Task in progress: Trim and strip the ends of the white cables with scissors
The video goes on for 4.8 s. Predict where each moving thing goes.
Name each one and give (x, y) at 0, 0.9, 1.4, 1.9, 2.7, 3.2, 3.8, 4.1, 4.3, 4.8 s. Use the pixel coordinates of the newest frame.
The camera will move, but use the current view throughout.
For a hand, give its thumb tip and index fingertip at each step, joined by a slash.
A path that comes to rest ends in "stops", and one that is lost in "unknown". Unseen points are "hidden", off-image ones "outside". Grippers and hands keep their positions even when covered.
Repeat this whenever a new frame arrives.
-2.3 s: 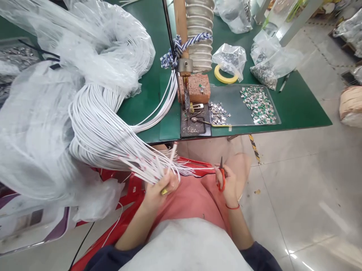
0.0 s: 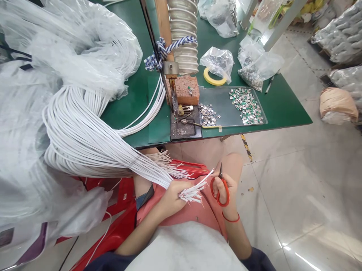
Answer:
red-handled scissors: (220, 187) (231, 183) (217, 189) (188, 194) (200, 192) (209, 188) (206, 193) stops
bundle of white cables: (135, 158) (132, 159) (130, 158) (128, 157) (121, 156) (124, 158) stops
left hand: (195, 191)/(189, 203) (190, 179)/(193, 184) (174, 167)/(179, 173) (178, 167)/(184, 172) (163, 171)/(164, 182) (168, 181)/(168, 192) (165, 175)/(166, 186) (164, 174)/(164, 186) (164, 174)/(163, 185) (179, 176)/(183, 179)
right hand: (215, 177)/(211, 178) (229, 171)/(227, 174) (212, 178)/(211, 181) (178, 191)/(178, 189) (193, 181)/(196, 190) (205, 177)/(207, 186) (199, 184)/(201, 189) (199, 183)/(200, 187) (197, 182)/(199, 188) (197, 184)/(198, 190)

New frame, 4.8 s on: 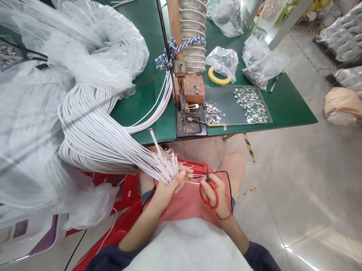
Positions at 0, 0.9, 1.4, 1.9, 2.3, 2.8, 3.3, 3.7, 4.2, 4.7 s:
red-handled scissors: (209, 189) (211, 186) (201, 196) (201, 198) (200, 198) (201, 197) (205, 193) (213, 176) (216, 174) (216, 173)
left hand: (185, 172)/(189, 175) (191, 173)/(191, 184) (191, 171)/(190, 180) (191, 171)/(190, 180) (191, 171)/(190, 181) (191, 172)/(189, 181) (191, 167)/(192, 173) (175, 166)/(178, 173) stops
right hand: (202, 181)/(203, 186) (201, 184)/(203, 179) (191, 200)/(192, 195) (188, 200)/(193, 198) (188, 198)/(192, 196) (189, 197)/(193, 198) (196, 187)/(198, 192) (208, 168)/(211, 178) (209, 168)/(211, 174) (211, 166)/(213, 175)

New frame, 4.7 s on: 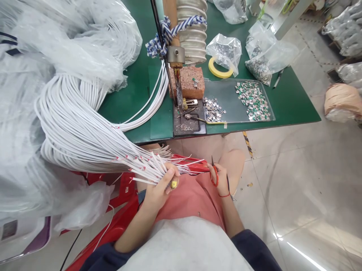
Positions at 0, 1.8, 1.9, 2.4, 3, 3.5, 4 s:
red-handled scissors: (215, 172) (212, 191) (212, 191) (217, 186) (226, 186) (221, 190) (242, 174)
bundle of white cables: (127, 150) (133, 154) (133, 154) (133, 153) (134, 153) (134, 154) (128, 152)
left hand: (174, 169)/(177, 176) (194, 182)/(188, 191) (194, 183)/(189, 192) (194, 179)/(192, 192) (192, 172)/(195, 179) (198, 179)/(198, 189) (162, 189)/(171, 198)
right hand: (209, 165)/(212, 174) (205, 187)/(198, 190) (204, 186)/(199, 190) (212, 175)/(210, 186) (220, 177)/(211, 175) (209, 181)/(207, 182) (241, 164)/(238, 168)

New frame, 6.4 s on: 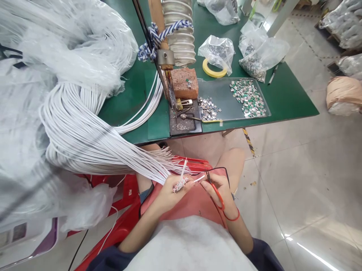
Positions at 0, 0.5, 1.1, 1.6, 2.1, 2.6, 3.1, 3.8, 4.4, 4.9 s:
red-handled scissors: (214, 190) (214, 190) (219, 183) (228, 179) (221, 184) (237, 176) (207, 191) stops
right hand: (201, 182)/(201, 187) (202, 181)/(203, 189) (209, 174)/(209, 176) (218, 170)/(218, 169) (211, 175)/(211, 178) (230, 166)/(228, 167) (194, 185)/(194, 185) (197, 187)/(197, 192) (198, 186)/(199, 192) (198, 183)/(201, 193)

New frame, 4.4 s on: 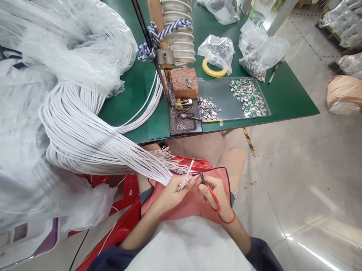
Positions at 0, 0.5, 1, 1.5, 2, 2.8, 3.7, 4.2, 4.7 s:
red-handled scissors: (209, 192) (209, 191) (210, 189) (212, 187) (208, 188) (204, 192) (215, 187) (225, 178) (229, 173)
left hand: (195, 180)/(193, 191) (197, 180)/(195, 192) (196, 178)/(194, 189) (194, 176)/(193, 185) (189, 174)/(194, 175) (194, 178)/(198, 172) (196, 184)/(190, 195) (177, 169)/(183, 174) (180, 172)/(183, 180)
right hand: (199, 185)/(199, 192) (198, 183)/(201, 192) (196, 183)/(200, 189) (202, 181)/(201, 182) (195, 185)/(196, 179) (193, 187)/(195, 189) (203, 179)/(202, 183) (220, 166)/(220, 172) (226, 162)/(224, 167)

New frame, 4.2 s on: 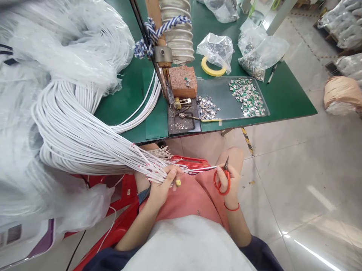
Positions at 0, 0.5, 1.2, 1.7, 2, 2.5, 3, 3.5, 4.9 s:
red-handled scissors: (223, 178) (228, 173) (208, 192) (210, 193) (211, 190) (215, 188) (212, 188) (215, 190) (215, 184)
left hand: (175, 169)/(182, 174) (178, 172)/(181, 180) (197, 189)/(194, 196) (196, 188)/(196, 196) (197, 189)/(197, 195) (193, 180)/(195, 185) (194, 183)/(197, 182) (190, 182)/(194, 183) (188, 175)/(188, 177)
right hand: (218, 166)/(219, 172) (224, 162)/(223, 167) (197, 184)/(195, 187) (199, 186)/(198, 188) (202, 180)/(199, 183) (204, 180)/(201, 179) (203, 179)/(202, 184) (203, 184)/(201, 186) (204, 178)/(206, 178)

